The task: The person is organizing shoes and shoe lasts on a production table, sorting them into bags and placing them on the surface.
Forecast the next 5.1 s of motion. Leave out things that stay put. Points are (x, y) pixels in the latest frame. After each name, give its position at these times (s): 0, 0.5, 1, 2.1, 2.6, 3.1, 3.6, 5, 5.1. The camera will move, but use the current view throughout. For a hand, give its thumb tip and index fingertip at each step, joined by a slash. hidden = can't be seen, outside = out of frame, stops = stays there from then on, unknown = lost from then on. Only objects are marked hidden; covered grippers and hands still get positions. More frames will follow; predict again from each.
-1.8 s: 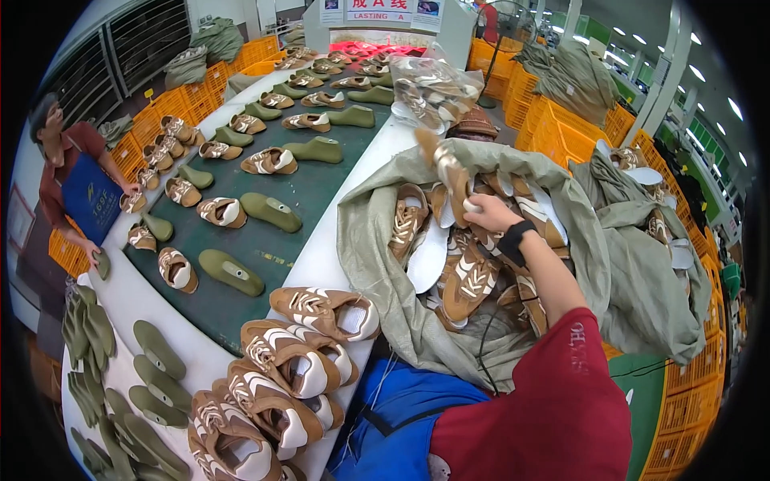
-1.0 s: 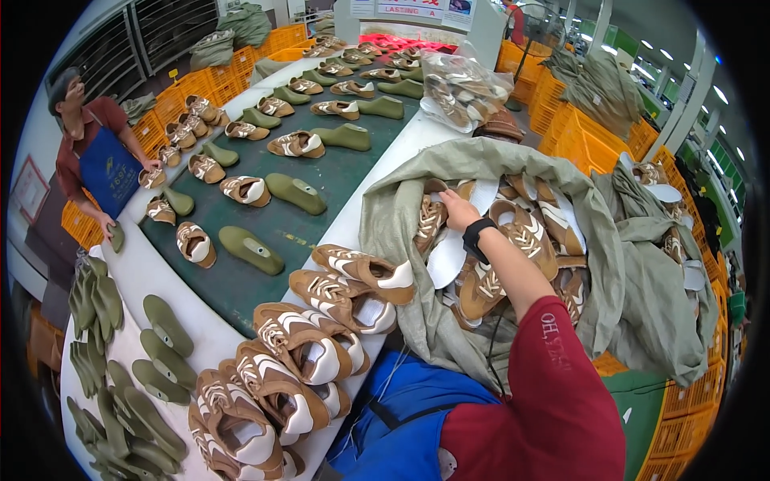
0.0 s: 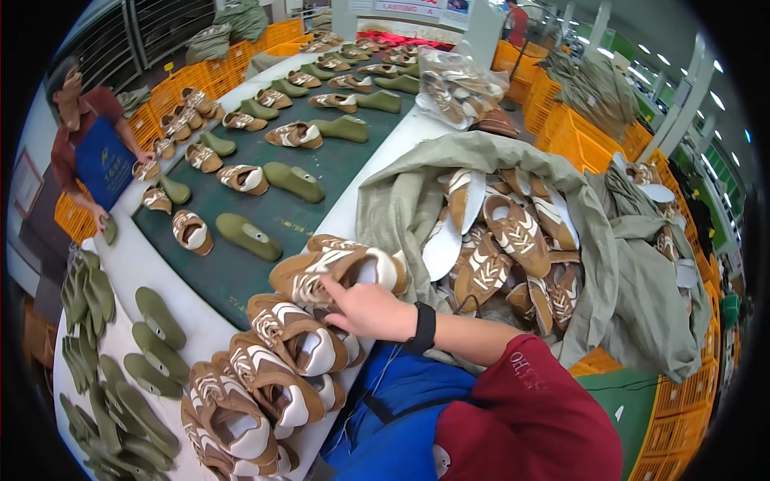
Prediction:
brown and white sneaker upper: (337, 274) (331, 294) stops
brown and white sneaker upper: (461, 198) (459, 197) (469, 193) (364, 234) stops
brown and white sneaker upper: (481, 272) (481, 272) (481, 272) (481, 272) (481, 272) (478, 270) (432, 199) stops
brown and white sneaker upper: (517, 234) (517, 234) (517, 234) (517, 234) (517, 234) (517, 234) (496, 251) (331, 254) (301, 290)
left hand: outside outside outside outside outside outside outside outside/(147, 464) (250, 448)/(199, 403)
right hand: (331, 314)/(325, 277) (454, 221)/(473, 199) (488, 130)/(483, 126) (407, 255)/(404, 223) (475, 282)/(472, 272) (500, 260)/(493, 245) (511, 237)/(517, 229) (383, 174)/(355, 184) (338, 205)/(308, 219)

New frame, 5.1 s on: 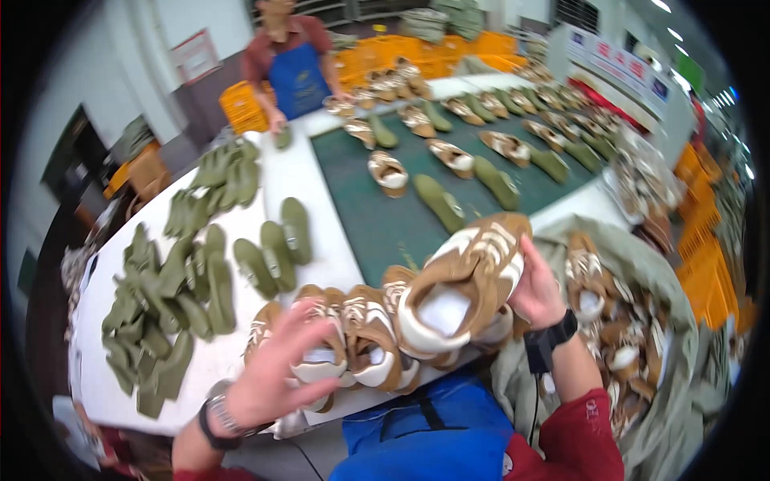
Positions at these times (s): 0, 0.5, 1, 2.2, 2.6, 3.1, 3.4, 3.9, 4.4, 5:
brown and white sneaker upper: (515, 269) (515, 269) (518, 285) (524, 260) (522, 249) (381, 270) (262, 305) (362, 317) (367, 321) (367, 325)
brown and white sneaker upper: (463, 286) (362, 218) (281, 173) stops
green shoe last: (296, 230) (296, 230) (286, 240) (387, 222) stops
left hand: (325, 381)/(317, 323) (347, 253)/(340, 237) (292, 225)/(279, 208) (363, 285)/(371, 251) (422, 393)/(431, 358) (285, 396)/(264, 350) (338, 385)/(288, 331) (388, 380)/(366, 336) (350, 362)/(335, 325) (384, 402)/(351, 356)
right hand: (524, 236)/(493, 233) (548, 254)/(542, 242) (560, 297)/(556, 297) (551, 292)/(558, 287) (567, 285)/(549, 290) (439, 355)/(443, 342) (359, 393)/(366, 370) (391, 362)/(377, 312) (397, 332)/(390, 299) (404, 327)/(403, 287)

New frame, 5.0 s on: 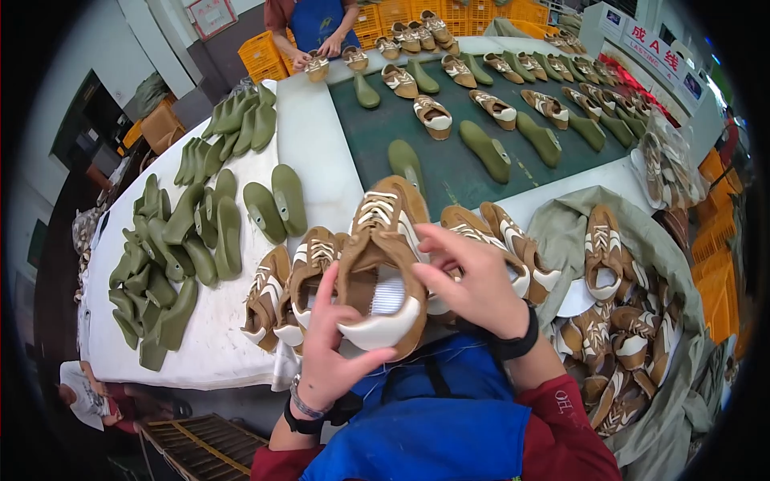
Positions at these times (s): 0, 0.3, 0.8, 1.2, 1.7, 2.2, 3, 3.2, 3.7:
brown and white sneaker upper: (383, 265) (382, 251) (377, 290) (427, 276) (368, 148) (390, 141) stops
brown and white sneaker upper: (602, 250) (602, 250) (602, 250) (602, 250) (602, 250) (602, 250) (581, 251) (514, 283) (488, 290)
left hand: (389, 351)/(361, 297) (278, 298)/(327, 272) (297, 310)/(333, 290) (310, 329)/(323, 296) (366, 163)/(362, 153) (358, 153)/(362, 133) (430, 344)/(450, 299) (435, 264)/(407, 197) (377, 270)/(387, 253)
right hand: (421, 270)/(425, 227) (466, 246)/(485, 202) (485, 227)/(485, 200) (534, 220)/(518, 202) (618, 277)/(612, 272) (581, 298)/(587, 287) (630, 284)/(621, 281) (597, 296)/(578, 285) (587, 295)/(562, 283)

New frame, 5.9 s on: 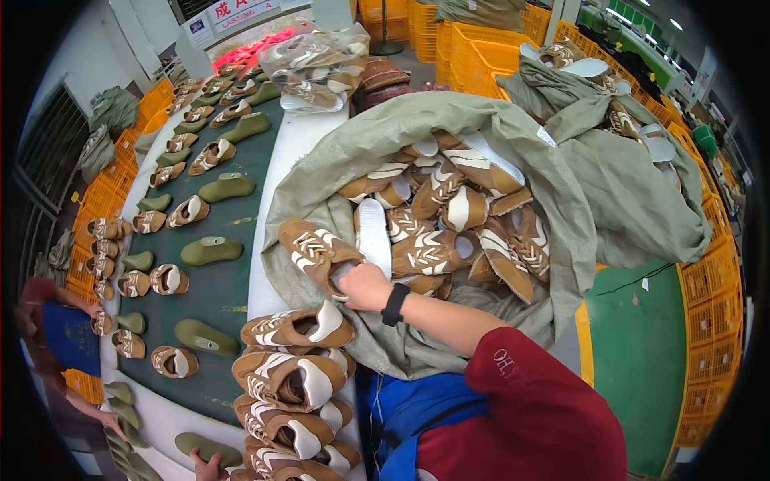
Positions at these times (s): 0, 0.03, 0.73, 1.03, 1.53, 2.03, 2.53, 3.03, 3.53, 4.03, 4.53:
brown and white sneaker upper: (319, 255) (319, 256) (317, 259) (317, 230) outside outside outside outside outside outside outside
large gray-green woven sack: (433, 234) (433, 234) (433, 234) (433, 234) (433, 234) (433, 234) (437, 226) (431, 236) (427, 229) (357, 287) (357, 287)
left hand: (222, 459)/(211, 452) (221, 458)/(209, 452) (217, 463)/(200, 453) (219, 462)/(200, 452) outside outside outside outside outside outside outside
right hand: (352, 302)/(357, 291) (350, 301)/(355, 291) (346, 302)/(350, 292) (338, 270)/(344, 248) outside/(337, 478) (375, 354)/(369, 301) (436, 193)/(429, 185) (418, 242)/(413, 243) (390, 326)/(377, 320) (338, 396)/(293, 376) (313, 447)/(303, 437)

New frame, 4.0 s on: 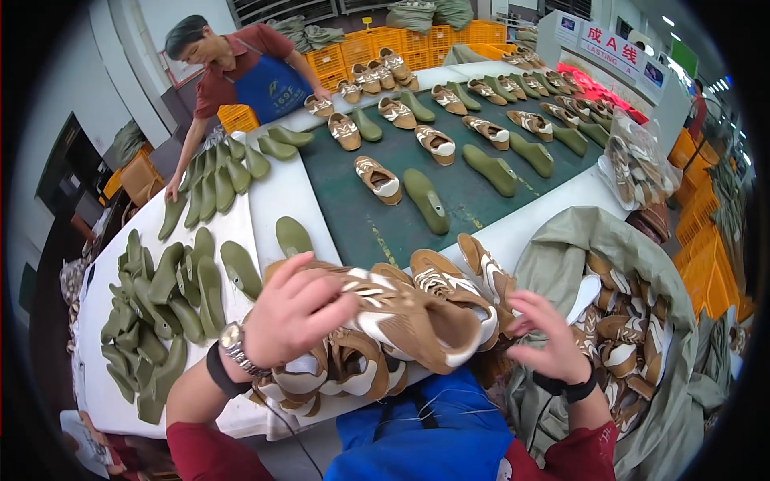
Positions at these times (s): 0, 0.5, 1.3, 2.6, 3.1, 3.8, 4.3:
brown and white sneaker upper: (391, 313) (408, 332) (543, 248) (453, 196) (320, 178) (323, 192) (339, 183)
green shoe last: (294, 238) (294, 238) (297, 250) (339, 220) stops
green shoe last: (241, 269) (241, 269) (241, 269) (241, 269) (241, 269) (241, 269) (182, 283)
left hand: (333, 307)/(346, 298) (339, 307)/(343, 262) (299, 253)/(291, 238) (205, 356)/(197, 344) (231, 394)/(217, 383) (230, 397)/(215, 386) (233, 390)/(217, 381)
right hand: (510, 353)/(509, 312) (480, 359)/(480, 347) (611, 282)/(584, 269) (516, 197)/(518, 190) (326, 184)/(328, 179) (338, 203)/(327, 189) (253, 285)/(245, 275)

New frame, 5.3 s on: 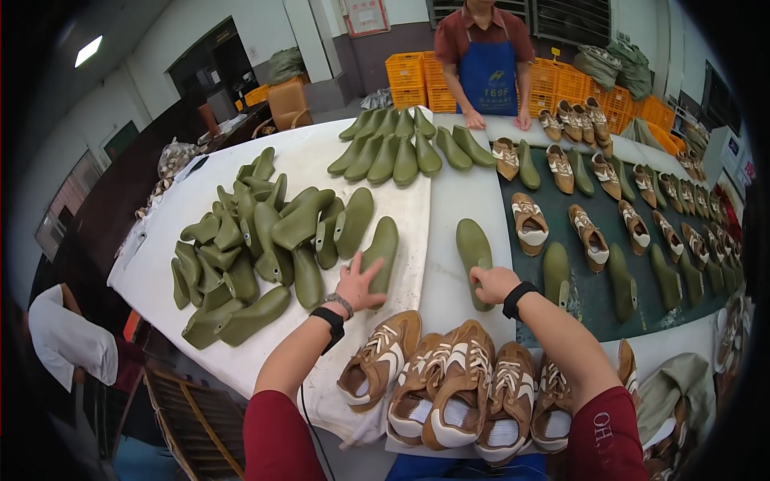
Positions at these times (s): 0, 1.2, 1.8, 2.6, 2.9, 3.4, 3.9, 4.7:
green shoe last: (380, 255) (452, 267) stops
green shoe last: (327, 234) (327, 234) (346, 222) (373, 203) stops
green shoe last: (302, 219) (302, 219) (302, 219) (340, 242) (388, 260) stops
green shoe last: (308, 277) (308, 277) (308, 277) (308, 277) (308, 277) (317, 244) (354, 290) (371, 283)
left hand: (375, 304)/(373, 259) (377, 244)/(368, 228) (353, 224)/(350, 229) (330, 248)/(332, 253) (356, 264)/(361, 264) (324, 259)/(310, 242) (343, 296)/(358, 286) (293, 264)/(277, 251)

